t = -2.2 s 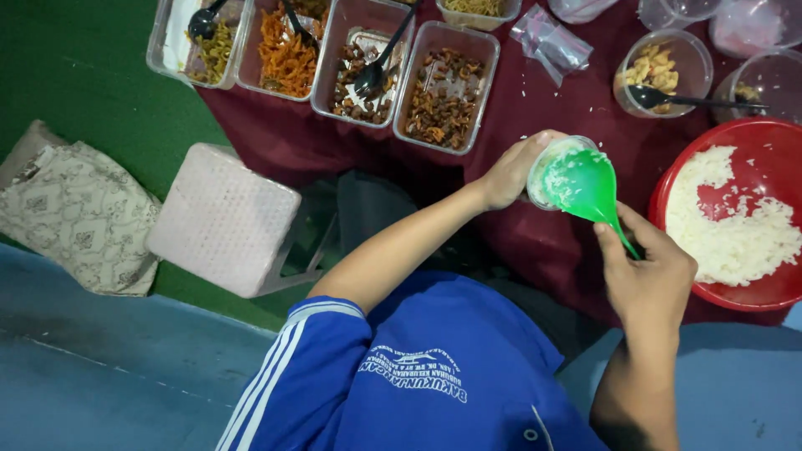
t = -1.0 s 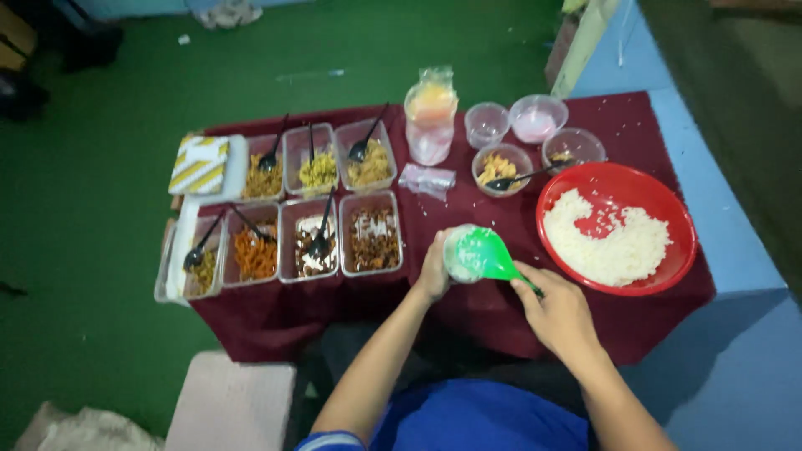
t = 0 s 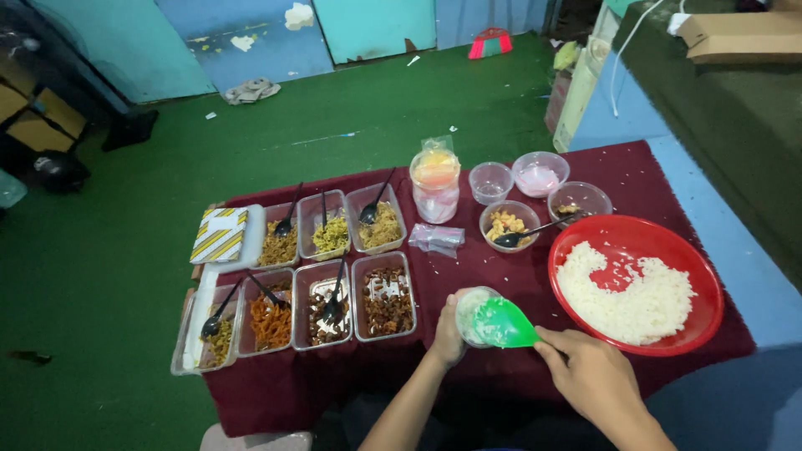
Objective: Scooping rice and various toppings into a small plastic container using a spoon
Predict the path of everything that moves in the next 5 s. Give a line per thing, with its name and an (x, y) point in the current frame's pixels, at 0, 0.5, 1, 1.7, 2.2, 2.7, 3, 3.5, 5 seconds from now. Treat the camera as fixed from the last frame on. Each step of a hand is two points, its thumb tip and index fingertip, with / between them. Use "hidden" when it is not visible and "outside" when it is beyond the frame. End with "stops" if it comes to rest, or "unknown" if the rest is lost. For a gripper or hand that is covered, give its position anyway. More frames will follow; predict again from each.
green plastic rice spoon: (511, 326) (510, 321) (501, 319) (494, 321) (495, 323) (497, 323) (498, 324) (500, 324) (493, 321)
right hand: (540, 348)/(533, 329) (537, 348)/(533, 326) (527, 343)/(522, 327) (521, 343)/(517, 328) (523, 343)/(520, 330) (525, 344)/(522, 331) (526, 344)/(522, 331) (529, 344)/(526, 333) (516, 336)/(513, 327)

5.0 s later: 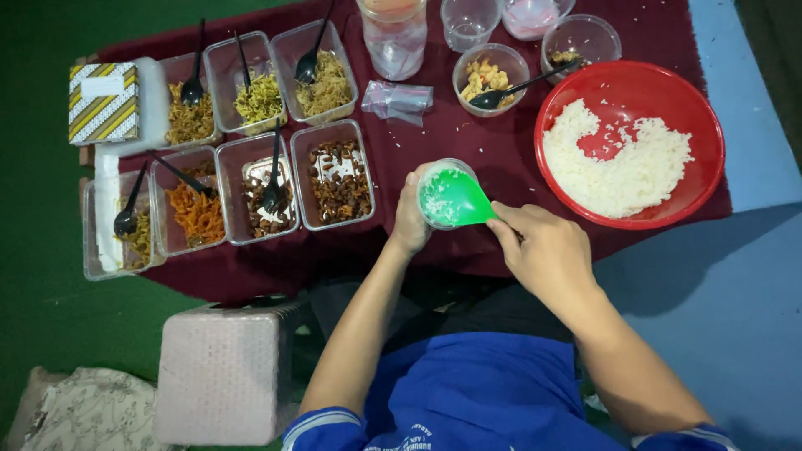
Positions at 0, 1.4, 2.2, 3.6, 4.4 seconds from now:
green plastic rice spoon: (467, 203) (478, 196) (460, 209) (471, 206) (484, 203)
right hand: (494, 219)/(491, 208) (506, 219)/(504, 204) (490, 229)/(486, 214) (497, 227)/(494, 207) (511, 228)/(512, 204)

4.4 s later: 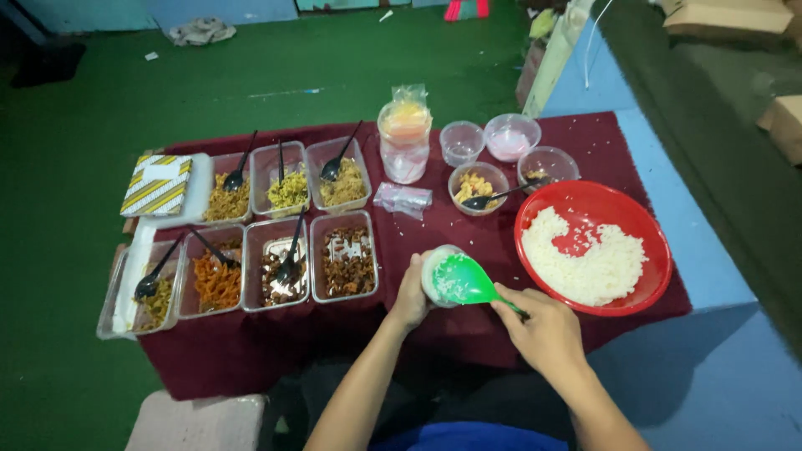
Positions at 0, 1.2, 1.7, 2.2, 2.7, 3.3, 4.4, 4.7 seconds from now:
green plastic rice spoon: (472, 283) (465, 283) (472, 284) (476, 285) (475, 288) (469, 286) (453, 285) (458, 284)
right hand: (496, 306)/(496, 286) (491, 301)/(485, 287) (496, 305)/(491, 291) (499, 305)/(494, 294) (498, 307)/(494, 295) (494, 308)/(491, 292) (475, 305)/(473, 290) (478, 307)/(476, 290)

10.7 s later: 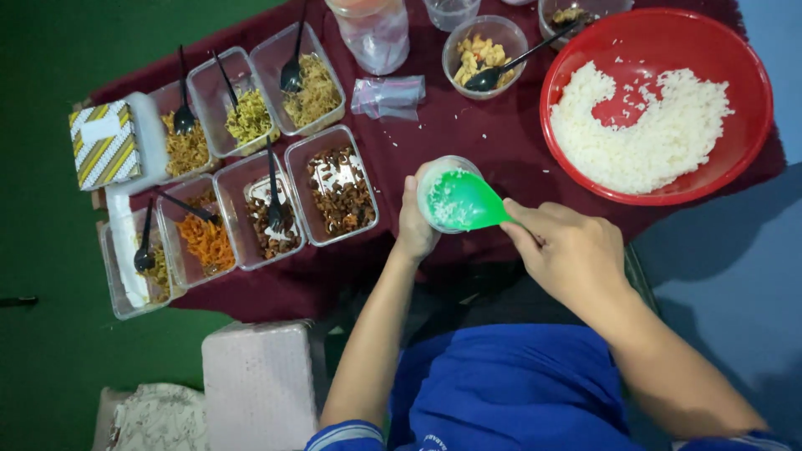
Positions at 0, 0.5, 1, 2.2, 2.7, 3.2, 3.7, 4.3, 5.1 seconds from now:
green plastic rice spoon: (476, 204) (472, 200) (468, 204) (481, 204) (475, 206) (472, 207) (474, 210) (480, 205) (457, 210)
right hand: (508, 223)/(503, 214) (506, 222)/(501, 208) (502, 221)/(493, 207) (515, 225)/(508, 211) (506, 226)/(502, 220) (501, 226)/(497, 217) (505, 227)/(500, 216) (511, 226)/(507, 219) (491, 229)/(485, 213)

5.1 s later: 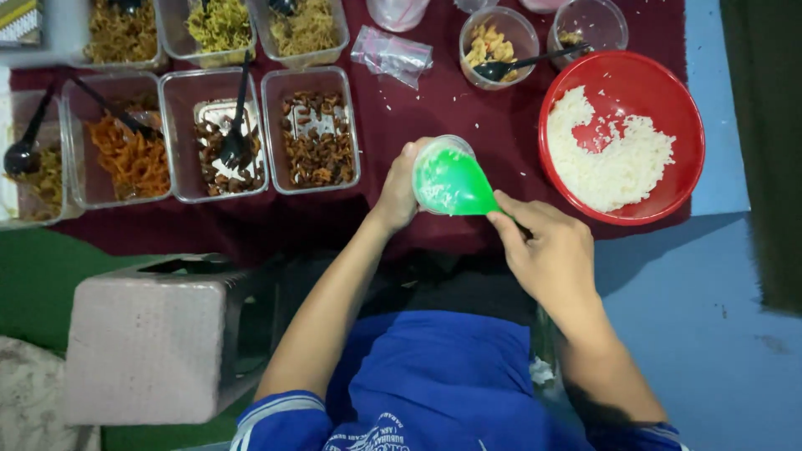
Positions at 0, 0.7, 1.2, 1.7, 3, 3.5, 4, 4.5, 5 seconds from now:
green plastic rice spoon: (465, 188) (700, 136) (667, 127) (625, 140) (476, 155) (470, 168) stops
left hand: (408, 144)/(453, 143) (410, 142)/(453, 141) (422, 136)/(469, 143) (424, 137)/(470, 141) (405, 136)/(446, 133) (409, 139)/(448, 132) stops
right hand: (494, 213)/(492, 196) (717, 186)/(721, 161) (664, 169)/(669, 153) (639, 175)/(638, 160) (503, 201)/(496, 176) (502, 216)/(497, 193) stops

